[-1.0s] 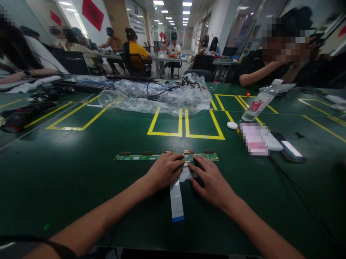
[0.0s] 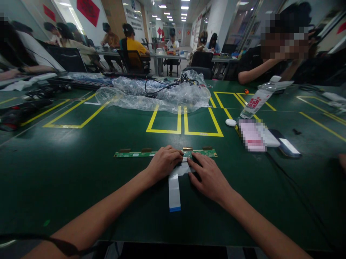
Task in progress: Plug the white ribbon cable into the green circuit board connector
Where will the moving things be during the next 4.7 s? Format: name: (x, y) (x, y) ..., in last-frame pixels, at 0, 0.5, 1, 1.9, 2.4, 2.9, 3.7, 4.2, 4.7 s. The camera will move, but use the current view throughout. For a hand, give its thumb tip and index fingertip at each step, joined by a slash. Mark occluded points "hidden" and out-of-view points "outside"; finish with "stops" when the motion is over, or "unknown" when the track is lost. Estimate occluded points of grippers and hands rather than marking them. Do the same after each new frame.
long green circuit board: (158, 153) (157, 153) (159, 154) (130, 157) (83, 156) (32, 154) (32, 154) hidden hidden
white ribbon cable: (174, 183) (175, 183) (175, 183) (142, 186) (121, 180) (101, 175) (173, 180) stops
left hand: (181, 159)/(183, 160) (181, 160)/(184, 158) (181, 159)/(183, 160) (149, 166)/(155, 158) unknown

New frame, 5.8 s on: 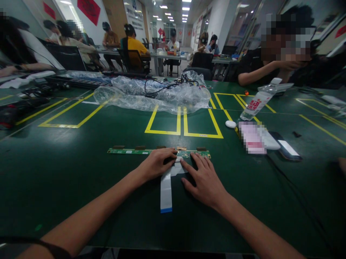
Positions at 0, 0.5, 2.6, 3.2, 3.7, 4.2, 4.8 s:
long green circuit board: (154, 152) (154, 152) (29, 152) (29, 152) (29, 152) (58, 159) (168, 152)
white ribbon cable: (166, 184) (163, 182) (87, 178) (166, 186) stops
left hand: (174, 161)/(179, 158) (174, 160)/(178, 159) (93, 160)/(99, 153) (177, 167)/(181, 161) (119, 155)/(120, 145) (93, 166)/(95, 152) (177, 169)/(186, 160)
right hand: (184, 179)/(181, 160) (183, 178)/(181, 158) (193, 172)/(188, 161) (191, 175)/(185, 162) (190, 176)/(185, 162) stops

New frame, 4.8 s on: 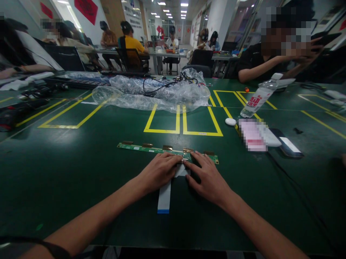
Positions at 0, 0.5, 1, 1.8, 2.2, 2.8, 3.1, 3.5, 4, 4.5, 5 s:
long green circuit board: (165, 151) (161, 151) (159, 152) hidden hidden (27, 157) (27, 157) (27, 157) (27, 157) (66, 166) (152, 157)
left hand: (176, 168)/(184, 159) (177, 161)/(181, 160) (179, 160)/(180, 160) unknown
right hand: (189, 176)/(183, 161) (190, 173)/(185, 161) (190, 173)/(185, 160) (195, 168)/(189, 158) (194, 169)/(188, 160) (194, 169)/(187, 161) (192, 171)/(186, 160) (191, 172)/(185, 164) (193, 173)/(187, 165) (192, 174)/(186, 165) (190, 177)/(183, 165)

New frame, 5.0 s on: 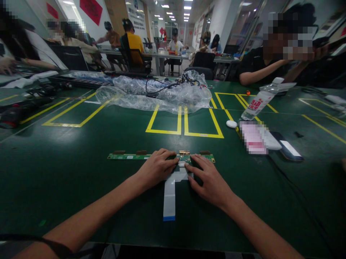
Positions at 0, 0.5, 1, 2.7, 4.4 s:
long green circuit board: (156, 157) (156, 157) (155, 158) (40, 151) (74, 160)

